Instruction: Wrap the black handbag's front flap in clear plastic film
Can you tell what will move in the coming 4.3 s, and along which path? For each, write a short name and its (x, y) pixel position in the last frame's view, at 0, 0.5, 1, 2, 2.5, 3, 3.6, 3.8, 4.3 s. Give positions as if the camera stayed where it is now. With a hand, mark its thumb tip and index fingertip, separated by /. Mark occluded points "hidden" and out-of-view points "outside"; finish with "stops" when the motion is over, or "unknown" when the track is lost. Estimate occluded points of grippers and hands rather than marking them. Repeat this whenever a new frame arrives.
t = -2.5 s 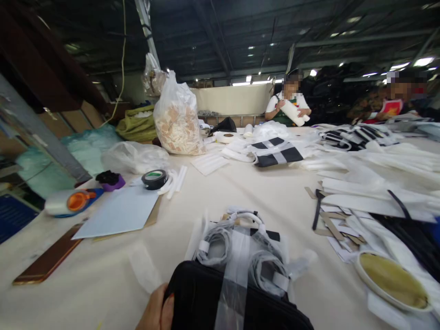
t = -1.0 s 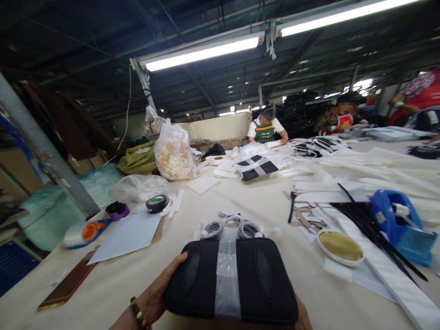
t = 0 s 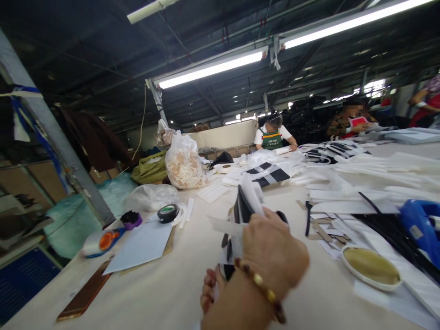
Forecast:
black handbag: (241, 225) (252, 273) (253, 263) (249, 265) (249, 267) (246, 272) stops
long clear plastic film strip: (227, 229) (263, 267) (255, 273) (167, 251) stops
left hand: (273, 243)/(262, 223) (263, 297)/(263, 291) (245, 297)/(248, 270) (228, 249)/(236, 234) (227, 248)/(233, 240) (228, 247)/(231, 242) (231, 247)/(233, 247) (231, 250)/(234, 244) (236, 246)/(235, 252)

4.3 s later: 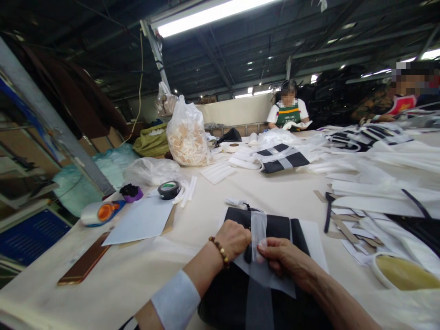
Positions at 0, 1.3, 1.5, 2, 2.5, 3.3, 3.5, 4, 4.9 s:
black handbag: (256, 273) (257, 269) (258, 267) (263, 270) (264, 277) (266, 276) (270, 268) (266, 248) (267, 260)
left hand: (243, 237)/(241, 243) (251, 233)/(254, 214) (252, 233)/(252, 211) (252, 225)/(250, 211) (253, 226)/(250, 212) (258, 225)/(248, 211) (257, 224)/(248, 211) (255, 224)/(248, 212) (258, 222)/(249, 212)
right hand: (255, 247)/(262, 257) (257, 247)/(265, 255) (258, 247)/(264, 256) (262, 251)/(266, 257) (263, 257)/(267, 257) (296, 236)/(301, 247) (294, 234)/(300, 247) (294, 235)/(295, 242) (288, 231)/(295, 240)

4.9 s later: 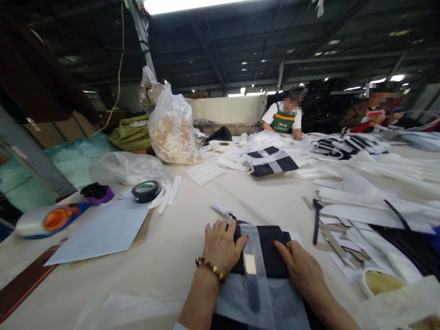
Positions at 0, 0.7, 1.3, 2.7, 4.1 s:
black handbag: (254, 280) (261, 289) (263, 303) (260, 298) (258, 284)
left hand: (245, 234)/(236, 221) (241, 230)/(237, 219) (240, 238)/(244, 225) (238, 232)/(244, 231) (239, 236)/(243, 237)

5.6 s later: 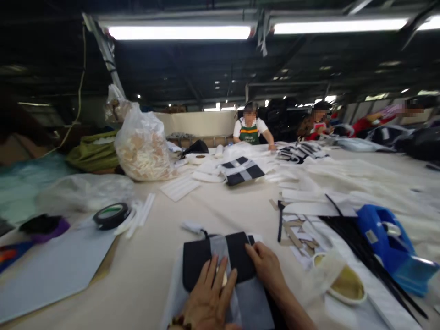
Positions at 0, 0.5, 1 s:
black handbag: (227, 280) (223, 301) (226, 318)
left hand: outside/(235, 281) outside/(233, 325) outside/(175, 324)
right hand: (248, 243)/(253, 261) (247, 258)/(248, 254) (271, 310)/(275, 305)

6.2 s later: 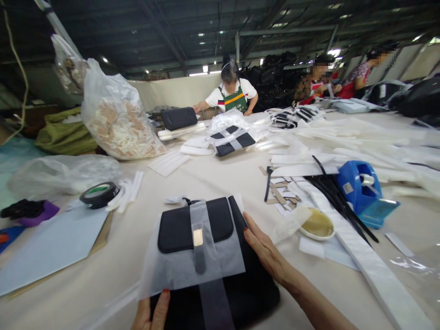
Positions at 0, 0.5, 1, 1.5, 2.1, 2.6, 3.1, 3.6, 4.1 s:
long clear plastic film strip: (113, 307) (84, 322) (121, 304) (199, 255) (206, 245) (211, 256) (180, 267) (178, 267) (192, 260)
right hand: (246, 228)/(245, 212) (273, 242)/(277, 240) (274, 238)/(277, 234) (236, 246)/(230, 235) (232, 245)/(234, 253) (236, 240)/(241, 258) (216, 251)/(217, 258) (230, 238)/(231, 237) (231, 238)/(229, 238)

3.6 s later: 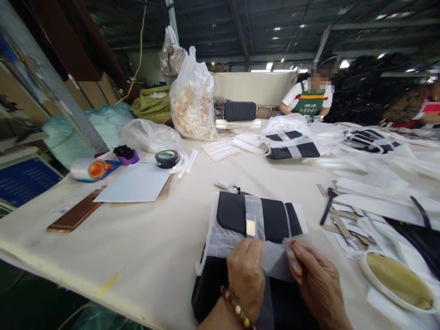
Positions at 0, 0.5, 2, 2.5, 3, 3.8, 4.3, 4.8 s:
long clear plastic film strip: (247, 246) (260, 246) (236, 249) (229, 247) (227, 249) (230, 248) (229, 248) (224, 249)
left hand: (254, 246)/(266, 247) (264, 251)/(272, 252) (292, 284)/(292, 259) unknown
right hand: (294, 245)/(289, 244) (295, 245)/(286, 244) (262, 248)/(266, 264) (251, 245)/(258, 261) (259, 260)/(256, 257) (250, 252)/(248, 248) (249, 251)/(247, 244) (251, 252)/(235, 241)

